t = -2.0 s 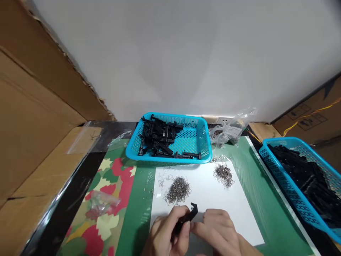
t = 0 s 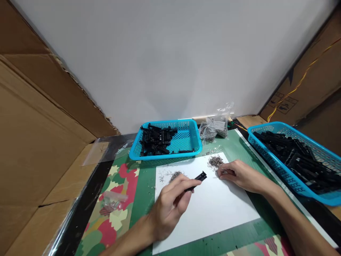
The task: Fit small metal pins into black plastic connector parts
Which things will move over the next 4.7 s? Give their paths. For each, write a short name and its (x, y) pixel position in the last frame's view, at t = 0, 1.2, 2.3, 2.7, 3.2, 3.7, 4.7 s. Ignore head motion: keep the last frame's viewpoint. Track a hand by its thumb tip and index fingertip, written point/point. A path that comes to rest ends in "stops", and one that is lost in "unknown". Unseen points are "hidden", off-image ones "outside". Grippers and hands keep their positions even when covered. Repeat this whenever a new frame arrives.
black plastic connector part: (197, 181) (190, 180) (196, 184) (201, 191) (200, 190) (201, 191) (204, 195)
thin metal rod tool: hidden hidden (224, 168) hidden hidden hidden (217, 171)
left hand: (189, 191)/(202, 184) (194, 191)/(196, 196) (198, 194)/(196, 178) (205, 202)/(203, 185) (205, 200)/(204, 184) (205, 200)/(203, 183) (207, 207)/(208, 197)
right hand: (221, 175)/(220, 180) (203, 190)/(198, 188) (210, 172)/(211, 173) (208, 180)/(208, 184) (207, 180)/(207, 184) (208, 177)/(210, 185) (207, 180)/(208, 184)

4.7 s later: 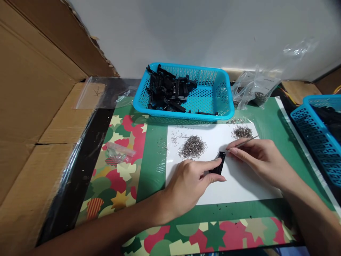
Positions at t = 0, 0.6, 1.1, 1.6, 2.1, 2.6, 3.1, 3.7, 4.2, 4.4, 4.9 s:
black plastic connector part: (219, 163) (220, 164) (218, 163) (233, 185) (227, 189) (213, 165) (215, 167) (208, 164) (207, 146) (200, 139) (207, 144)
thin metal rod tool: (245, 142) (237, 144) (243, 136) (205, 134) (197, 130) (246, 142) (244, 177) (237, 170) (232, 163) (239, 168) (237, 175)
left hand: (223, 176)/(223, 166) (219, 176)/(226, 166) (226, 178)/(226, 168) (235, 209)/(239, 202) (231, 210)/(234, 205) (216, 169)/(219, 172) (222, 173)/(221, 178) (219, 171)/(210, 174) (206, 161)/(210, 164) (194, 151)/(201, 150) (201, 158)/(202, 150)
right hand: (230, 150)/(227, 153) (227, 152)/(227, 160) (231, 143)/(230, 151) (199, 134)/(194, 134) (191, 131)/(192, 133) (228, 152)/(230, 154) (226, 175)/(219, 180) (227, 169)/(219, 175) (219, 163)/(213, 166) (222, 160)/(220, 165) (222, 160)/(218, 164)

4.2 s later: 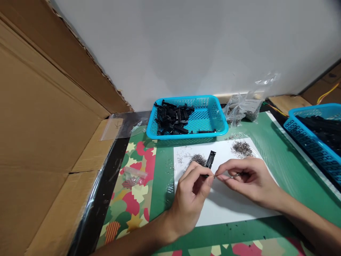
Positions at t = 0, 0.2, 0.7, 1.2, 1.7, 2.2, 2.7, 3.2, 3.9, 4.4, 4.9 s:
black plastic connector part: (209, 162) (203, 156) (209, 160) (212, 161) (214, 162) (219, 168) (219, 174) (224, 179) (214, 167) (216, 164) (214, 162)
thin metal rod tool: (233, 176) (239, 180) (237, 187) (232, 191) (233, 187) (234, 186) (229, 178) (231, 170) (234, 162) (222, 176) (221, 172)
left hand: (210, 176)/(214, 179) (198, 168)/(206, 166) (206, 173)/(206, 166) (208, 175)/(211, 159) (210, 175)/(214, 159) (207, 173)/(220, 164) (217, 181)/(215, 176) (218, 186)/(220, 181) (216, 180)/(216, 173) (219, 180)/(218, 179) (214, 175)/(215, 179)
right hand: (222, 177)/(217, 180) (224, 174)/(223, 179) (223, 174)/(219, 178) (223, 176)/(217, 177) (223, 175)/(215, 178) (229, 171)/(219, 179) (227, 174)/(221, 178) (231, 155)/(227, 160) (230, 166)/(227, 170) (222, 176)/(223, 181) (222, 174)/(223, 177)

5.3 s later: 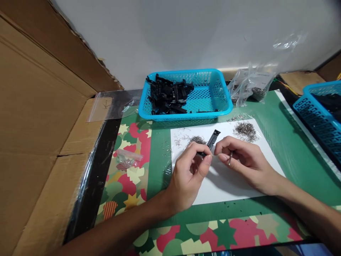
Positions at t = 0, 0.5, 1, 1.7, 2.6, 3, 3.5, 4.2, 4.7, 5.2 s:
black plastic connector part: (210, 142) (213, 143) (217, 146) (217, 147) (224, 149) (222, 154) (223, 158) (220, 160) (220, 160) (224, 159)
thin metal rod tool: (230, 157) (245, 172) (231, 183) (226, 184) (243, 173) (243, 155) (251, 133) (229, 146) (229, 153) (241, 124)
left hand: (211, 157)/(211, 160) (206, 154)/(211, 157) (212, 158)/(212, 139) (211, 158)/(210, 145) (217, 164)/(215, 153) (212, 160)/(215, 154) (213, 165)/(218, 159) (217, 165)/(219, 160) (215, 164)/(216, 163) (214, 168)/(218, 162)
right hand: (219, 157)/(219, 161) (226, 159)/(224, 163) (221, 162)/(218, 169) (219, 166)/(217, 171) (231, 153)/(223, 156) (233, 150)/(223, 147) (235, 136)/(234, 148) (221, 156)/(222, 161) (223, 158)/(221, 163) (235, 127)/(233, 139)

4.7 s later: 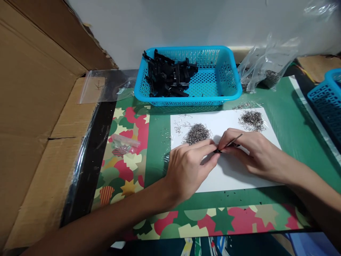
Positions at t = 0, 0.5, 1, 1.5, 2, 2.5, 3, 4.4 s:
black plastic connector part: (222, 149) (227, 148) (230, 143) outside hidden hidden hidden hidden
black plastic connector part: hidden hidden hidden hidden hidden (179, 76) (206, 115) (241, 198)
thin metal rod tool: (232, 142) (251, 109) (242, 139) hidden hidden hidden (247, 118) hidden
left hand: (216, 153)/(217, 152) (215, 157)/(220, 151) (212, 150)/(216, 142) (203, 149)/(215, 158) (197, 160)/(209, 171) (197, 170)/(206, 186) (178, 133)/(188, 125) (233, 212)/(242, 205)
right hand: (225, 147)/(222, 152) (245, 112)/(239, 126) (238, 145)/(231, 141) outside unknown

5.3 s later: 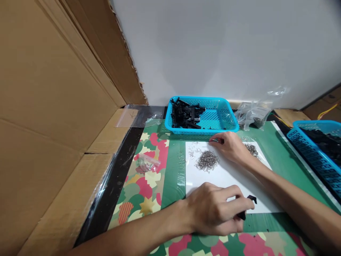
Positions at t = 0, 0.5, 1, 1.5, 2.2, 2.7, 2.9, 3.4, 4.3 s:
black plastic connector part: (247, 206) (244, 197) (231, 173) (229, 176) (220, 170) (225, 151) (229, 160) (228, 164) (228, 165)
thin metal rod tool: (216, 141) (232, 153) (262, 177) (258, 175) (241, 170) (258, 172) (261, 182) (258, 187) (253, 192)
left hand: (240, 215)/(251, 211) (241, 202)/(250, 198) (232, 169)/(234, 176) (230, 170)/(229, 176) (225, 169)/(227, 171) (223, 162)/(224, 148) (235, 174)/(226, 150) (240, 178)/(226, 164) (239, 183)/(227, 167)
right hand: (211, 142)/(209, 144) (214, 143)/(215, 146) (238, 170)/(241, 175) (236, 174)/(236, 173) (234, 171)/(232, 173) (241, 163)/(238, 164) (241, 168)/(236, 166) (241, 175)/(234, 170) (246, 177)/(231, 173)

